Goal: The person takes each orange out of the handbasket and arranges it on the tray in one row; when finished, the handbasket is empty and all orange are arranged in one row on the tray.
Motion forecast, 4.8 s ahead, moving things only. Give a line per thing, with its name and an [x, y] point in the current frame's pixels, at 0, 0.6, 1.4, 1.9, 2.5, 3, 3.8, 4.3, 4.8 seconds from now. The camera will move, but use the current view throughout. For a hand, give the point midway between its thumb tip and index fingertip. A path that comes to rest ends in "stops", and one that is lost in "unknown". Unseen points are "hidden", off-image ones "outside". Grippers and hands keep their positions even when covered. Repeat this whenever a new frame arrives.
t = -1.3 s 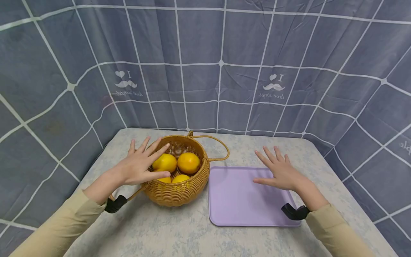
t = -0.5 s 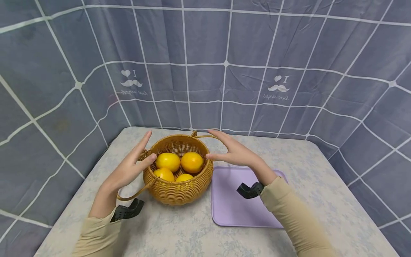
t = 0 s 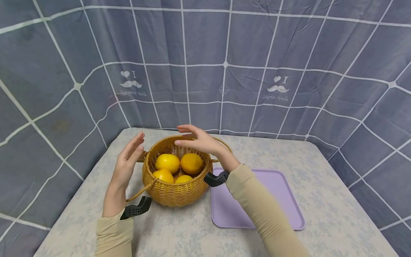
yellow-orange citrus fruit: [168, 164] [168, 164] [168, 164] [168, 164] [168, 165] [168, 168] [168, 167] [164, 159] [182, 143]
left hand: [140, 140] [146, 147] [149, 153] stops
right hand: [175, 135] [160, 139] [159, 158] [160, 158] [162, 162] [164, 165] [165, 167] [161, 158] [183, 141]

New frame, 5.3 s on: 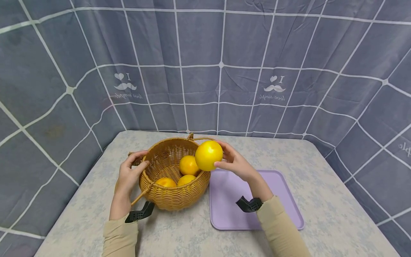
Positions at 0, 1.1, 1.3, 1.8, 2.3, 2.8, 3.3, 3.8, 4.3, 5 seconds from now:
yellow-orange citrus fruit: [209, 156] [220, 190] [220, 191] [220, 191] [227, 190] [225, 189] [219, 188] [218, 188] [219, 187] [222, 186]
right hand: [211, 153] [222, 182] [220, 182] [219, 180] [222, 184] [220, 184] [215, 183] stops

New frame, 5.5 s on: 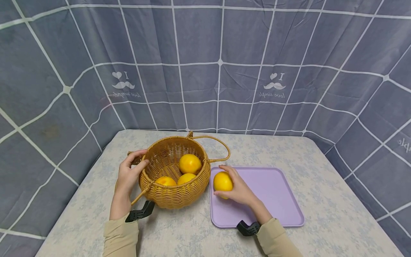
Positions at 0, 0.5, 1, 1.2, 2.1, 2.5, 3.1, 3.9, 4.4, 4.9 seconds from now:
yellow-orange citrus fruit: [223, 185] [224, 185] [219, 193] stops
yellow-orange citrus fruit: [190, 164] [190, 164] [190, 164] [190, 164] [190, 164] [190, 164] [190, 164] [188, 171] [183, 172] [182, 171]
right hand: [214, 180] [217, 176] [216, 149] [205, 136] [164, 142] [164, 159] [168, 167] [170, 169] [176, 174] [175, 173]

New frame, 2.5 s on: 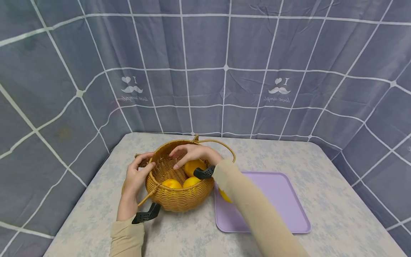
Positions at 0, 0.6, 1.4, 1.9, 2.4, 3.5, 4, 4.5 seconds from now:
yellow-orange citrus fruit: [195, 168] [195, 168] [193, 173] [188, 175] [187, 173] [216, 149] [242, 160] [252, 173]
right hand: [170, 161] [173, 169] [176, 171] [181, 177] [181, 175] [213, 145] [240, 157] [251, 169]

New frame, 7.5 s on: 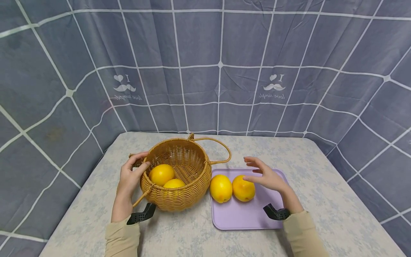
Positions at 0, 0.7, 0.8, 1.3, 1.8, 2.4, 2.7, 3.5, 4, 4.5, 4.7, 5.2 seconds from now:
right hand: [242, 168] [223, 137] [218, 135] [187, 127] [163, 130] [156, 145] [155, 153] [154, 164] [155, 169] [156, 172] [157, 173] [158, 177]

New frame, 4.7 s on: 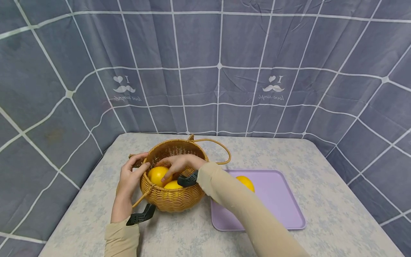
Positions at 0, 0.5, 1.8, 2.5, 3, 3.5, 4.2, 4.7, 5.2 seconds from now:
yellow-orange citrus fruit: [159, 176] [161, 180] [162, 183] [164, 175] [181, 151] [215, 150] [258, 167] [267, 180] [265, 188]
right hand: [156, 174] [158, 178] [159, 184] [161, 174] [180, 149] [212, 147] [258, 162] [268, 176] [264, 183]

